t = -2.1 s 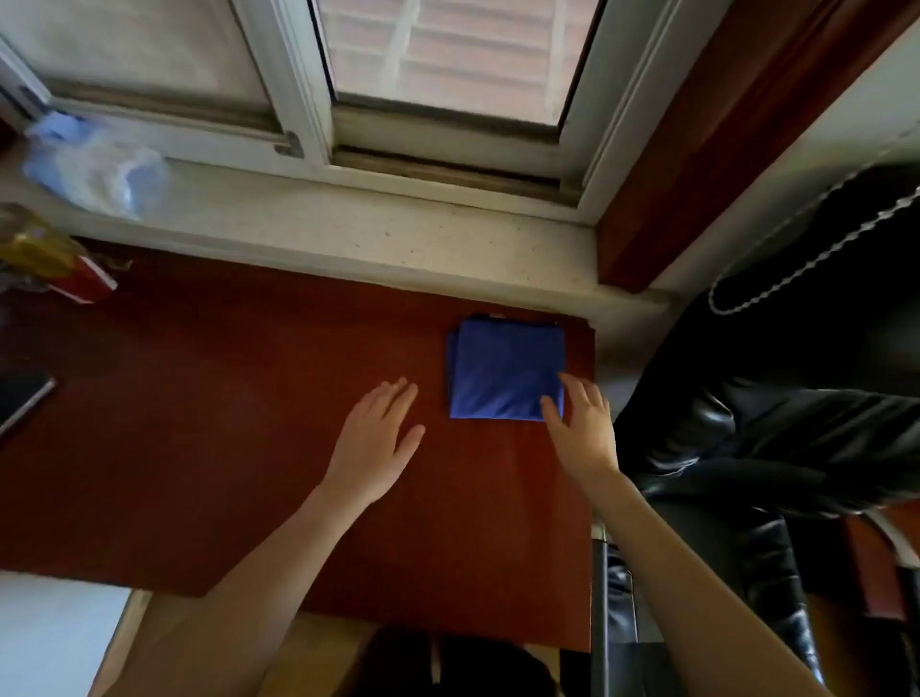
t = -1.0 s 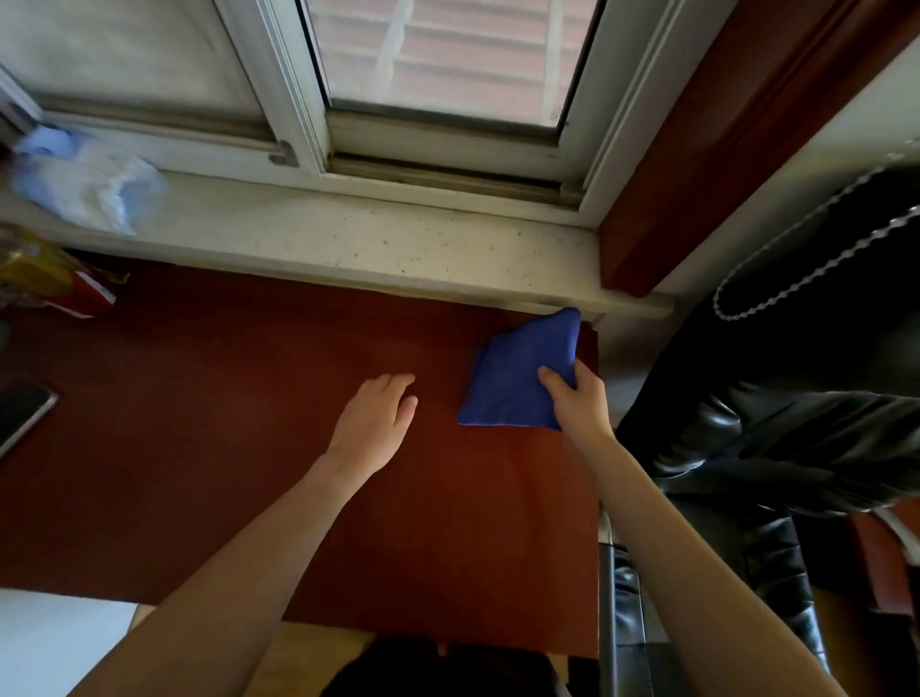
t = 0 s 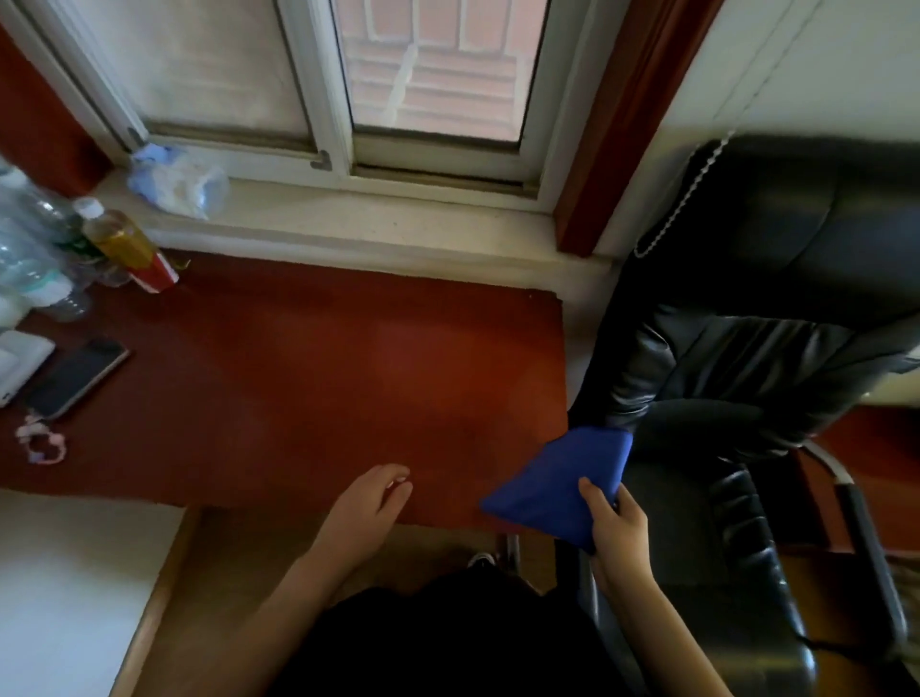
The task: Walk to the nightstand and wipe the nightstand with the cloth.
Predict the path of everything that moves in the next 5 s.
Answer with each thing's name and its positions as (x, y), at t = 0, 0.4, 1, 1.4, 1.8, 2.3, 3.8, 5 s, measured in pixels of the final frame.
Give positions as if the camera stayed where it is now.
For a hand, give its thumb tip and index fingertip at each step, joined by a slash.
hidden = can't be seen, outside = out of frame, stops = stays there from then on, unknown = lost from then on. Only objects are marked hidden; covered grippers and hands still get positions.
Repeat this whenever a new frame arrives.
folded blue cloth: (563, 484) (530, 646) outside outside outside outside outside outside
left hand: (411, 480)/(414, 467) (389, 505)/(402, 493) outside outside outside outside outside (873, 499)/(852, 479)
right hand: (583, 477)/(584, 472) (555, 660)/(561, 652) outside outside outside outside outside outside

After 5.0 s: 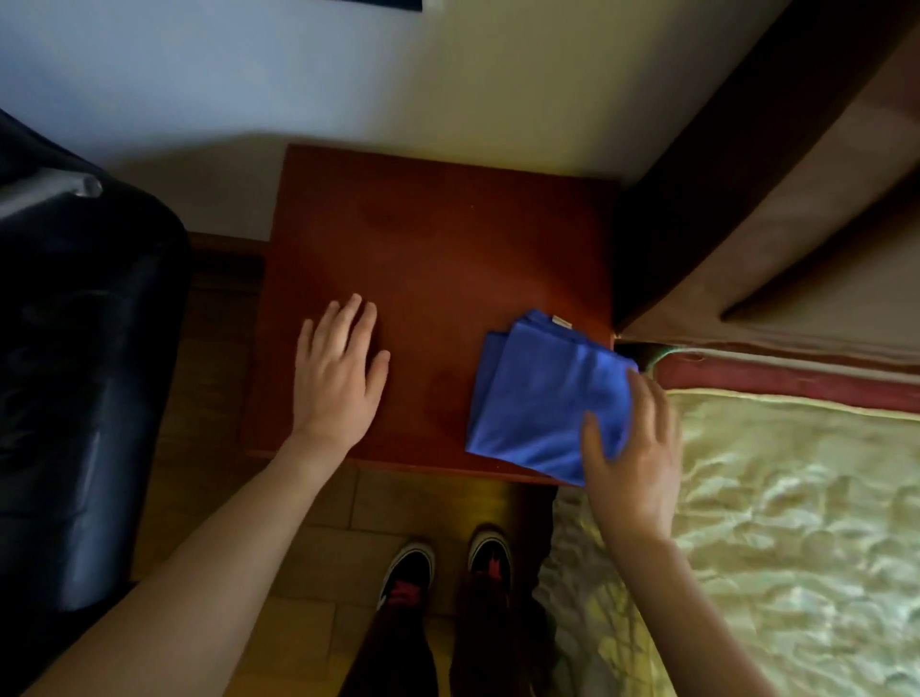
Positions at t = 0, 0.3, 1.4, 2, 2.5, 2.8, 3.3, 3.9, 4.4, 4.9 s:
folded blue cloth: (549, 397) (536, 365) (496, 241) (478, 395) (462, 206) (457, 257) (424, 380) (376, 247) (344, 308) (321, 203)
left hand: (384, 354)/(368, 312) (366, 343)/(351, 299) (363, 342)/(349, 297) (362, 343)/(349, 297) (364, 343)/(351, 299) (357, 342)/(351, 296) (282, 342)/(249, 309) (275, 342)/(251, 311) (263, 339)/(248, 310) (256, 339)/(248, 311)
right hand: (587, 414)/(624, 375) (509, 385)/(523, 329) (477, 252)/(494, 207) (444, 426)/(459, 370) (438, 218)/(456, 171) (429, 268)/(446, 219) (394, 407)/(404, 350) (347, 263)/(359, 212) (317, 334)/(322, 281) (294, 222)/(310, 176)

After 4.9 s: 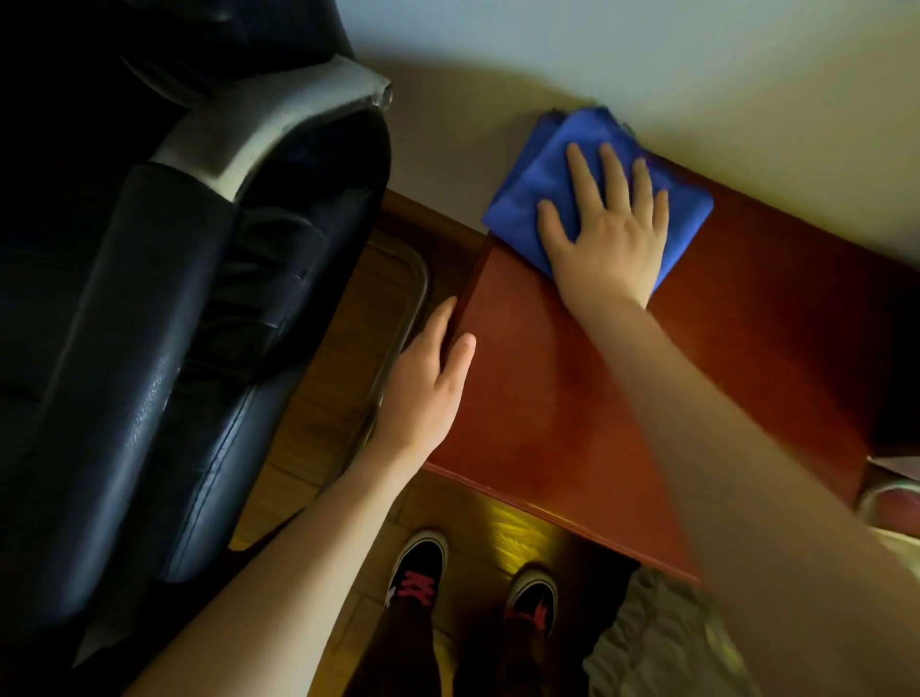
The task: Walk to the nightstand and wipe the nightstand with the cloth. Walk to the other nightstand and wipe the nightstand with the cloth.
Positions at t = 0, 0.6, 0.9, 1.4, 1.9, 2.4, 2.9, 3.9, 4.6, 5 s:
folded blue cloth: (582, 194) (571, 432) (570, 449) (579, 457) hidden hidden hidden hidden hidden hidden
left hand: (466, 333)/(452, 293) (464, 333)/(453, 297) (466, 356)/(453, 331) (449, 407)/(425, 368) unknown
right hand: (547, 208)/(576, 158) (523, 456)/(552, 393) (614, 461)/(681, 427) (611, 472)/(620, 493) unknown

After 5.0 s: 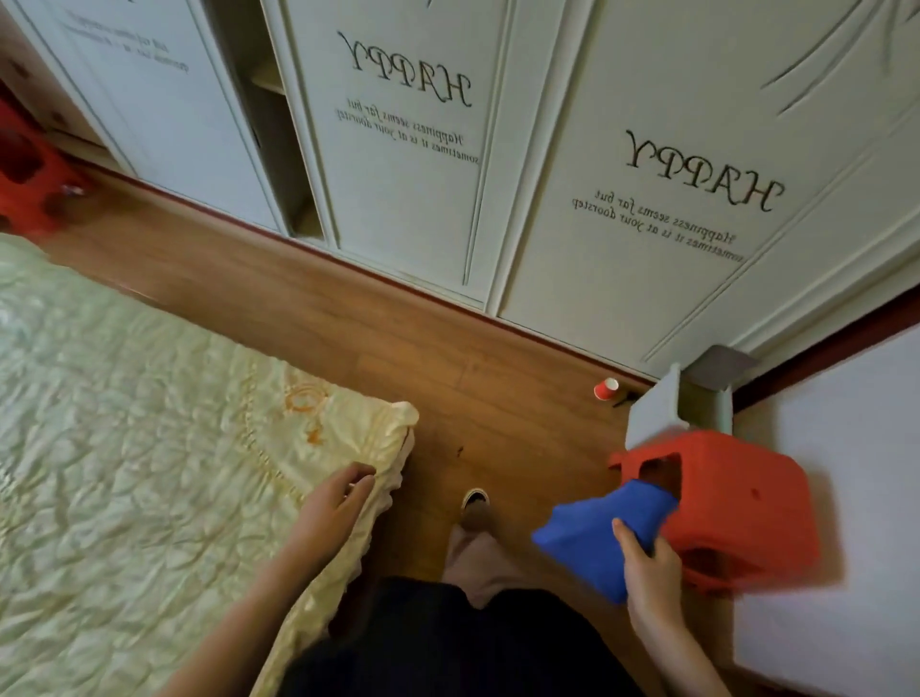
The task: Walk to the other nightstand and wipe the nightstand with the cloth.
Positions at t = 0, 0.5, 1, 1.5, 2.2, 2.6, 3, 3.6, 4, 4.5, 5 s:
folded blue cloth: (601, 535) (499, 272) (426, 154) (344, 101) (178, 74) (112, 36) outside outside outside outside outside
left hand: (372, 478)/(382, 475) (350, 323)/(358, 326) (317, 190)/(322, 196) (262, 139)/(267, 141) (104, 137)/(112, 134) outside/(2, 75) outside outside outside outside outside
right hand: (616, 522)/(617, 524) (507, 259)/(507, 263) (428, 146)/(429, 148) (341, 93)/(344, 97) (173, 64)/(177, 70) (107, 25)/(114, 31) outside outside outside outside outside

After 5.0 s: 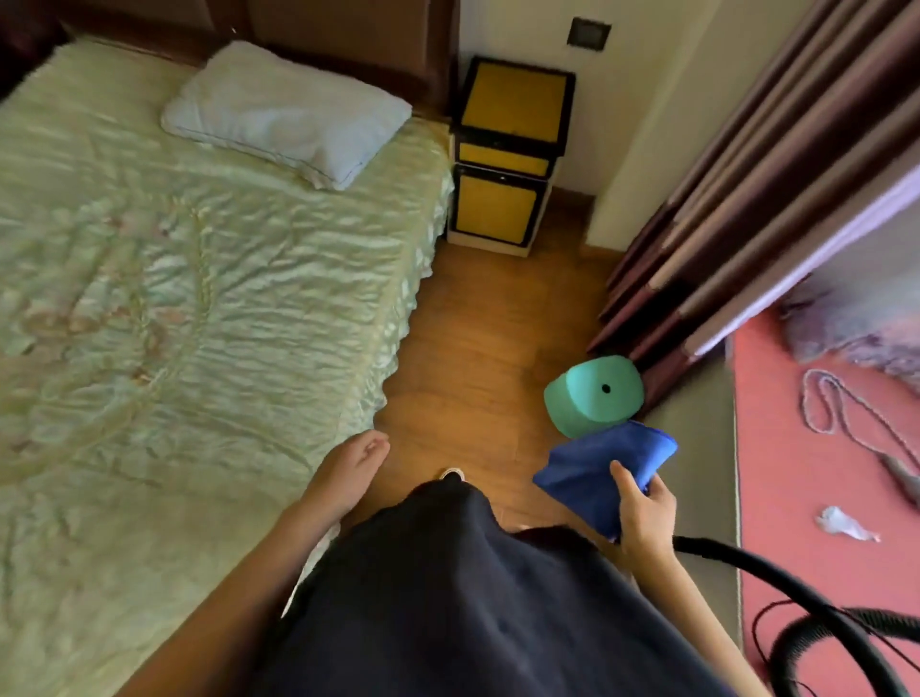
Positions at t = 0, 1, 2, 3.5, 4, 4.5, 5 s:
folded blue cloth: (602, 471) (572, 116) (522, 57) (535, 112) (550, 78) (522, 121) (521, 73)
left hand: (387, 445)/(395, 444) (404, 142)/(410, 150) (474, 63)/(468, 66) (462, 101)/(460, 108) stops
right hand: (617, 466)/(614, 481) (580, 107)/(580, 114) (527, 45)/(531, 55) (520, 116)/(527, 107) (537, 75)/(545, 68) (504, 131)/(510, 118) (505, 72)/(513, 62)

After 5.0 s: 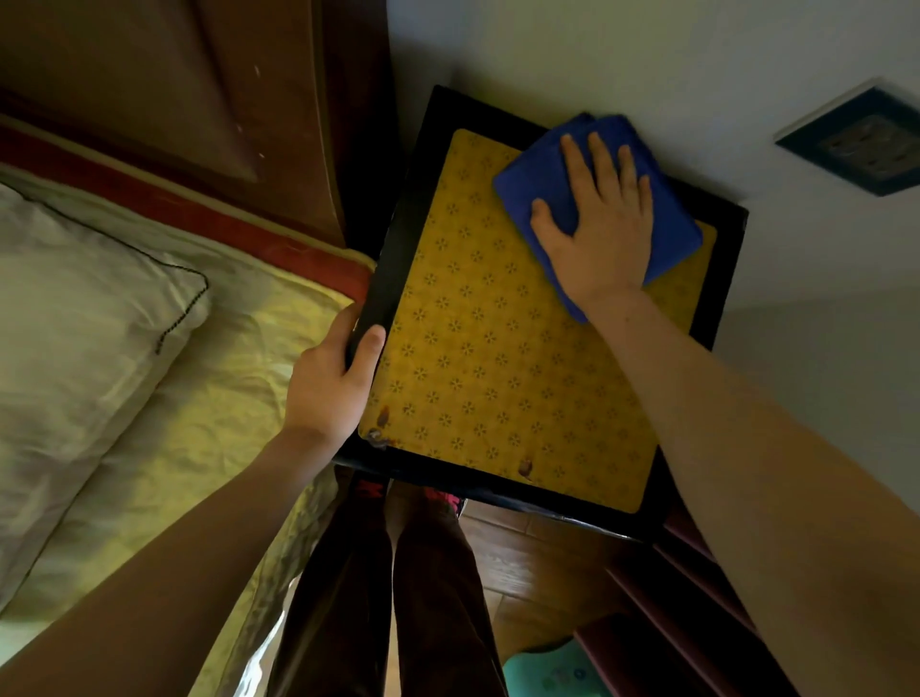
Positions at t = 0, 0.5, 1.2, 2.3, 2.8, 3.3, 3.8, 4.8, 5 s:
folded blue cloth: (592, 211) (556, 329) (534, 258) (474, 304) (466, 159) (448, 383) (612, 431) (630, 450) (634, 473)
left hand: (375, 327)/(376, 305) (376, 325)/(376, 305) (372, 324)/(369, 299) (360, 322)/(364, 294) (362, 322)/(367, 294) (345, 326)/(366, 308) (352, 321)/(379, 316) (398, 347)/(386, 338) (390, 381)/(381, 373)
right hand: (540, 201)/(573, 145) (499, 337)/(527, 280) (479, 250)/(513, 197) (415, 290)/(464, 244) (399, 139)/(439, 84) (394, 358)/(450, 323) (573, 406)/(625, 372) (641, 444)/(685, 445) (658, 474)/(664, 477)

